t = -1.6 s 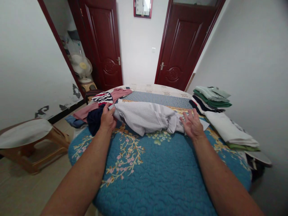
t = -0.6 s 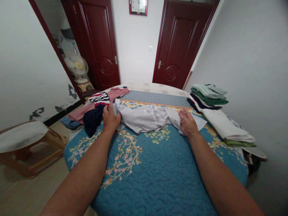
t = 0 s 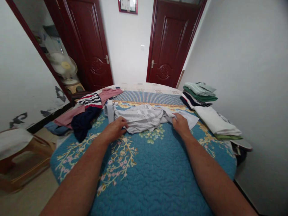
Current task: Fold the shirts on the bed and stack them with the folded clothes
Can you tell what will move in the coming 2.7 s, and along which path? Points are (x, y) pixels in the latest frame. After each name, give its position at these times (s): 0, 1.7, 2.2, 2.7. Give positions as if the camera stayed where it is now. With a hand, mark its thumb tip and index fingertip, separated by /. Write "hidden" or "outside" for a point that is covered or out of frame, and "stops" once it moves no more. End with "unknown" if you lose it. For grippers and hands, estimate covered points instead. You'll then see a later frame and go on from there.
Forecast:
light grey striped polo shirt: (148, 118) (140, 116) stops
right hand: (173, 118)/(170, 114) (196, 115)/(194, 111) unknown

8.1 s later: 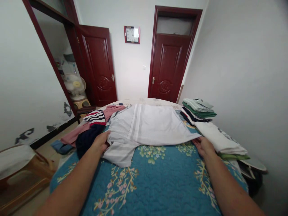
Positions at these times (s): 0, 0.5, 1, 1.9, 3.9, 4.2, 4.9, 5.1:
light grey striped polo shirt: (151, 126) (151, 127) (151, 132) (152, 128) (156, 144) (155, 145) (155, 142) (154, 142)
right hand: (196, 136)/(198, 134) (208, 139)/(212, 138) (204, 140)/(208, 141) (202, 141)/(204, 140) (232, 163)/(230, 165) unknown

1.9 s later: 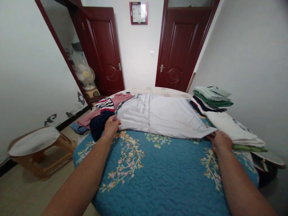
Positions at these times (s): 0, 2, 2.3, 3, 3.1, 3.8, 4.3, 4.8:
light grey striped polo shirt: (158, 116) (162, 130) (161, 131) (161, 129) stops
left hand: (121, 119)/(118, 115) (112, 153)/(109, 154) (117, 140)/(115, 139) (124, 131)/(125, 123) (124, 130)/(123, 123) (128, 124)/(129, 123) (134, 130)/(134, 122) (111, 119)/(111, 114)
right hand: (212, 131)/(214, 130) (243, 153)/(240, 155) unknown

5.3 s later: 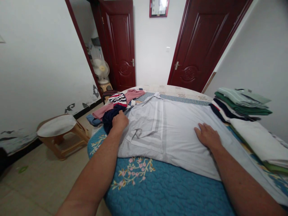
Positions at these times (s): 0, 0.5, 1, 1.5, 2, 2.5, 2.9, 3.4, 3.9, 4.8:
light grey striped polo shirt: (174, 132) (173, 131) (173, 130) (171, 130) (172, 129) (172, 129) stops
left hand: (125, 117)/(122, 113) (130, 113)/(130, 112) (128, 112)/(128, 112) (125, 114)/(125, 110) (146, 128)/(146, 119) (149, 124)/(149, 118) (144, 118)/(140, 112) (146, 121)/(142, 113) stops
right hand: (196, 128)/(199, 124) (196, 128)/(199, 125) (197, 129)/(199, 125) (197, 129)/(200, 125) (197, 129)/(199, 125) (196, 128)/(199, 124) (204, 128)/(208, 125) (148, 120)/(150, 114) (186, 114)/(189, 110) (206, 118)/(206, 119)

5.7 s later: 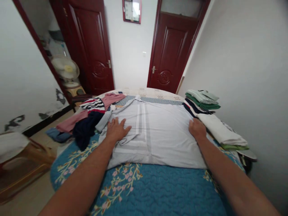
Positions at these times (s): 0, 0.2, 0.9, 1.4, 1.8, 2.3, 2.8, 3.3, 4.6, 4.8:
light grey striped polo shirt: (154, 131) (155, 131) (154, 130) (156, 130) (155, 130) (158, 130) (159, 133) (160, 129) (156, 123) (156, 123)
left hand: (130, 126)/(124, 119) (130, 127)/(124, 120) (131, 127)/(125, 120) (130, 126)/(124, 119) (130, 125)/(124, 118) (126, 126)/(123, 118) (119, 144)/(116, 133) (124, 140)/(124, 130) (131, 102)/(129, 104) (131, 102)/(129, 104)
right hand: (191, 121)/(193, 121) (182, 124)/(182, 121) (137, 134)/(139, 126) (174, 131)/(176, 125) (192, 132)/(195, 128) (202, 141)/(204, 136) (217, 154)/(214, 147) (243, 176)/(232, 163) (196, 120)/(195, 121) (194, 121)/(194, 122)

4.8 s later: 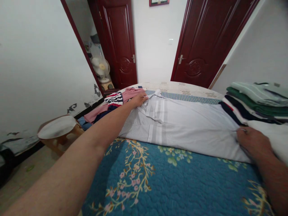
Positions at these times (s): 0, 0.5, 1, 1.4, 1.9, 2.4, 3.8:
light grey striped polo shirt: (176, 124) (177, 123) (172, 123) (174, 122) (168, 122) (173, 126) (171, 123)
right hand: (238, 129)/(237, 130) (237, 128)/(236, 128) (246, 138)/(252, 135) (255, 142)/(253, 133) (260, 148)/(254, 143) (265, 147)/(260, 143) (198, 140)/(199, 132)

